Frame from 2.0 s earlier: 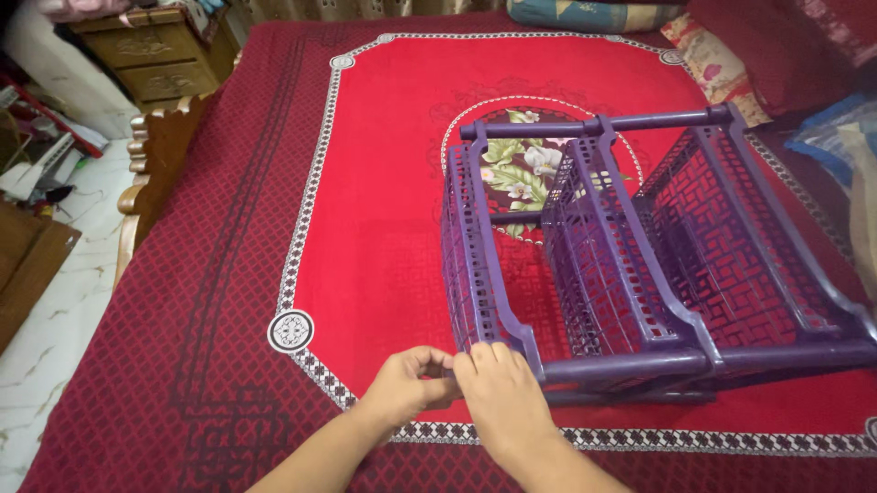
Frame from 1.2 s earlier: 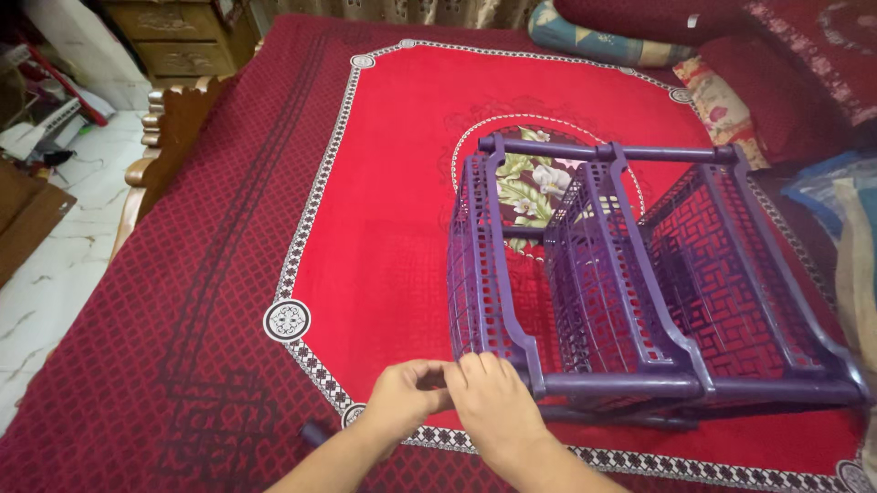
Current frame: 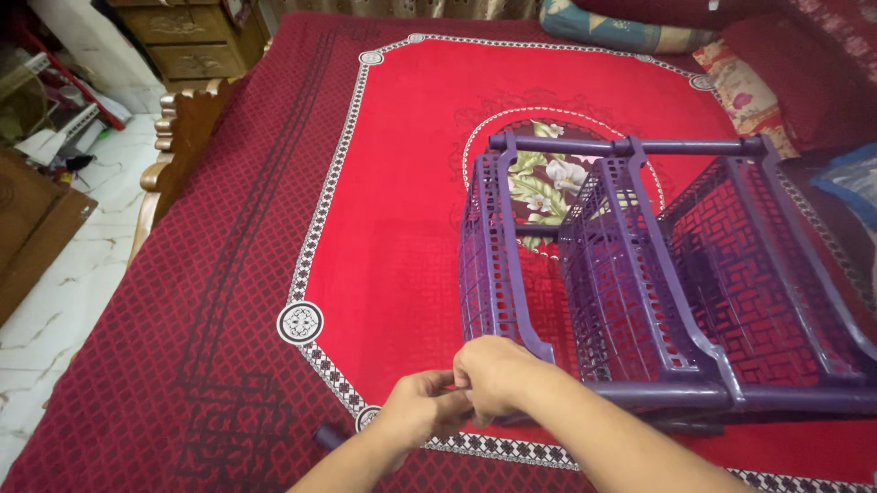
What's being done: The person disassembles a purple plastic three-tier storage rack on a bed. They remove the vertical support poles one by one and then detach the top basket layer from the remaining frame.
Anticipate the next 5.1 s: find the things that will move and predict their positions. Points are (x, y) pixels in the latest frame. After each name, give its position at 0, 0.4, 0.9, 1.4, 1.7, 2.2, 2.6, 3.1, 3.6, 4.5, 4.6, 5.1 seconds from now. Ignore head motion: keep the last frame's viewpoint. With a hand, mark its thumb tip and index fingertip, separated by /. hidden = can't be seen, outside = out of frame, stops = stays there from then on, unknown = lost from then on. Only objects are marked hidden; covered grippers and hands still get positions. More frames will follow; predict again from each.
short purple plastic rack foot: hidden hidden hidden (424, 442) (415, 426) (332, 391) (318, 363) (337, 349) (337, 349) (337, 349) (344, 343) (350, 340)
short purple plastic rack foot: (330, 437) (330, 437) (330, 437) (330, 437) (330, 437) (330, 437) (330, 437) (330, 437) (324, 412) (311, 336) stops
left hand: (474, 395)/(478, 391) (457, 404)/(459, 360) (412, 381)/(425, 344) (403, 380)/(447, 423) (407, 401)/(424, 403) (338, 413)/(331, 385) (336, 373)/(319, 362) (336, 386)/(301, 372) (353, 427)/(324, 424) (349, 360)/(336, 339) (354, 350)/(339, 342) (330, 344)/(338, 350)
right hand: (481, 416)/(473, 390) (454, 418)/(430, 374) (471, 456)/(460, 446) (429, 450)/(411, 414) outside/(407, 404) (472, 362)/(474, 308) (479, 362)/(485, 310) (487, 365)/(497, 313) (484, 362)/(493, 311) (481, 358)/(489, 308) stops

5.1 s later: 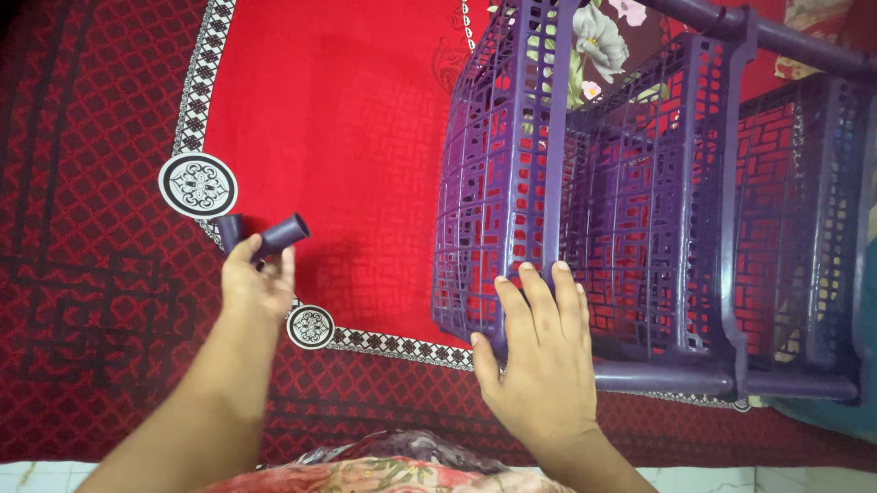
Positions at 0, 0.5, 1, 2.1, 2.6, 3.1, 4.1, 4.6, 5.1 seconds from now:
purple plastic three-tier rack: (658, 203) (658, 203) (658, 203) (691, 226) (782, 276) (782, 276) (734, 251) (728, 225) (674, 201)
left hand: (251, 235)/(262, 240) (249, 260)/(275, 253) (258, 263)/(295, 275) (500, 262)/(444, 243) (582, 324)/(532, 265) (643, 388)/(601, 332) (518, 330)/(474, 329) (469, 339)/(462, 337) (487, 321)/(485, 330)
right hand: (480, 337)/(505, 281) (480, 336)/(503, 280) (472, 332)/(501, 274) (688, 416)/(735, 345) (740, 452)/(789, 387) (784, 467)/(855, 416) (837, 351)/(825, 340) outside outside

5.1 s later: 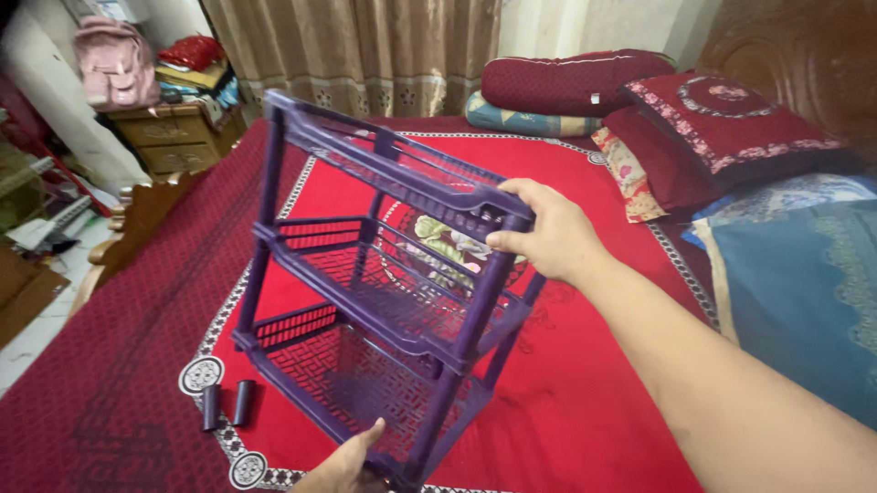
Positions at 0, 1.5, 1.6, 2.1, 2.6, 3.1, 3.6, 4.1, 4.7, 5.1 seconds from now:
purple plastic three-tier rack: (391, 288) (386, 308) (390, 306) (388, 314) (383, 304) stops
left hand: (381, 424)/(395, 444) (488, 344)/(512, 308) (496, 345)/(513, 314) (539, 352)/(534, 318) (526, 311)/(520, 297) (519, 301)/(508, 289) (520, 302)/(511, 292) (523, 311)/(518, 303) stops
right hand: (492, 244)/(501, 193) (534, 347)/(577, 268) (538, 346)/(579, 273) (552, 374)/(557, 336) (535, 351)/(538, 325) (526, 340)/(543, 322) (526, 343)/(544, 327) (523, 354)/(546, 315) (531, 356)/(538, 340) (527, 358)/(543, 342)

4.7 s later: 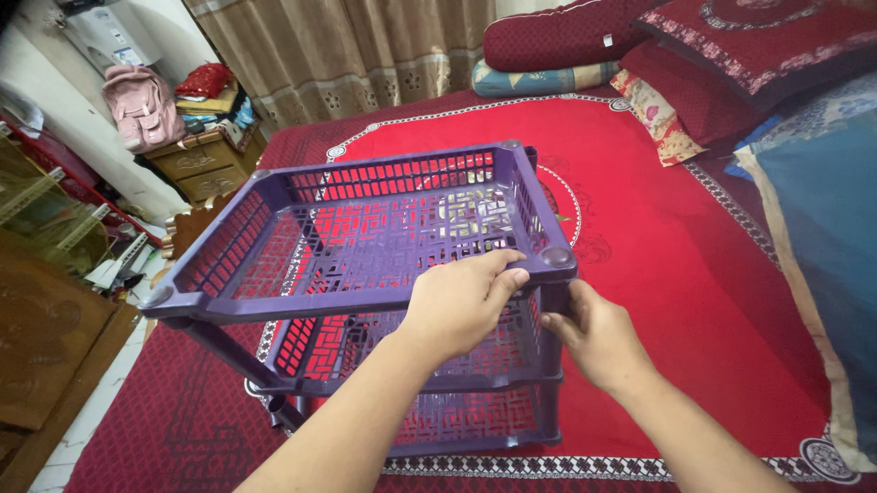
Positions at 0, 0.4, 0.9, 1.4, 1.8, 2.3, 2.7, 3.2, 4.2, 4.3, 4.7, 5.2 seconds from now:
left hand: (520, 273)/(519, 266) (519, 273)/(516, 265) (519, 275)/(516, 268) (522, 276)/(517, 272) (520, 276)/(515, 269) (522, 276)/(520, 269) (523, 278)/(516, 267) (523, 279)/(520, 267) (524, 277)/(520, 264) (526, 278)/(520, 262) (527, 289)/(523, 271) (532, 291)/(523, 275)
right hand: (547, 317)/(553, 300) (542, 319)/(557, 301) (538, 318)/(558, 300) (543, 331)/(543, 300) (543, 330)/(555, 300) (542, 324)/(541, 285) (544, 324)/(556, 292) (552, 333)/(541, 310) (550, 339)/(542, 309) (546, 337)/(549, 305) (549, 346)/(541, 311) (552, 347)/(566, 314)

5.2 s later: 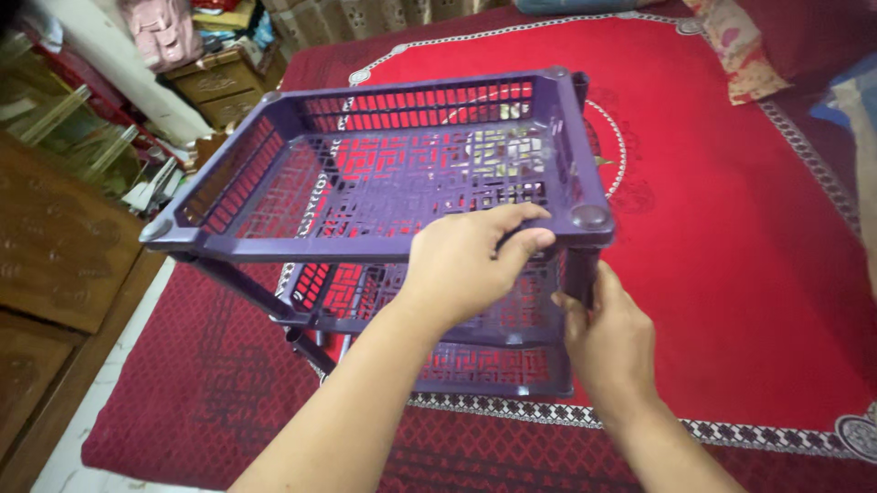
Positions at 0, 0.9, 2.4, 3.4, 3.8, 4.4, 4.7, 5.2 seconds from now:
purple plastic three-tier rack: (404, 226) (307, 240) (285, 219) (305, 223) (294, 215) (301, 219) (295, 218) (305, 220)
left hand: (548, 234)/(541, 215) (195, 275)/(153, 251) (241, 265)/(235, 253) (251, 269)/(233, 262) (225, 239)/(218, 239) (238, 250)/(231, 246) (218, 235)/(213, 233) (228, 258)/(230, 242)
right hand: (563, 297)/(583, 264) (279, 284)/(261, 233) (186, 226)/(209, 203) (231, 240)/(213, 206) (226, 240)/(206, 209) (228, 241)/(205, 210) (223, 243)/(201, 209) (232, 243)/(209, 207)

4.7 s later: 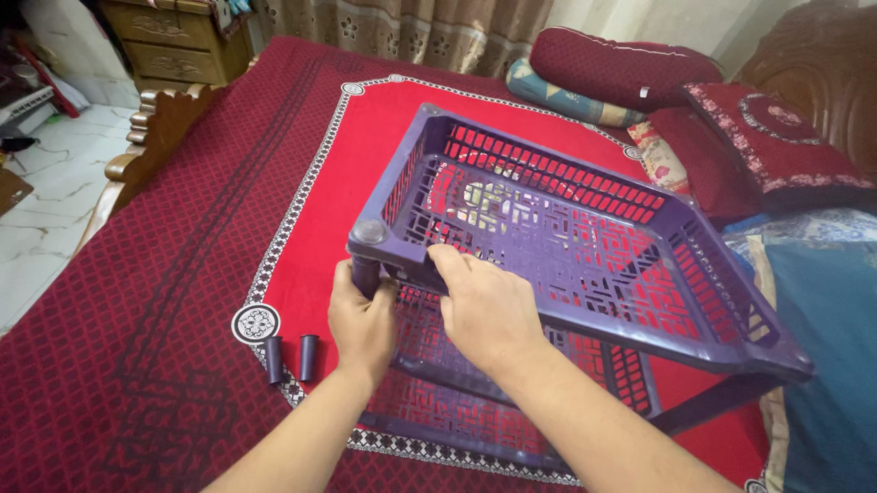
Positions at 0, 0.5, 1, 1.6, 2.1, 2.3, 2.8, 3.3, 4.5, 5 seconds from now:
purple plastic three-tier rack: (548, 288) (549, 291) (542, 294) (545, 290) (544, 290) (542, 290) (542, 289) (539, 290) (671, 289) (635, 296)
left hand: (389, 273)/(376, 268) (386, 302)/(387, 281) (388, 277)/(380, 275) (393, 277)/(382, 266) (393, 283)/(383, 275) (393, 283)/(382, 277) (396, 284)/(384, 276) (393, 286)/(381, 280) (739, 335)/(749, 307) (822, 363)/(783, 326)
right hand: (446, 296)/(438, 253) (448, 295)/(439, 251) (424, 300)/(434, 256) (385, 276)/(369, 222) (390, 269)/(369, 219) (389, 268)/(368, 219) (401, 261)/(376, 212) (395, 266)/(377, 215) (776, 332)/(855, 312) (746, 360)/(757, 332)

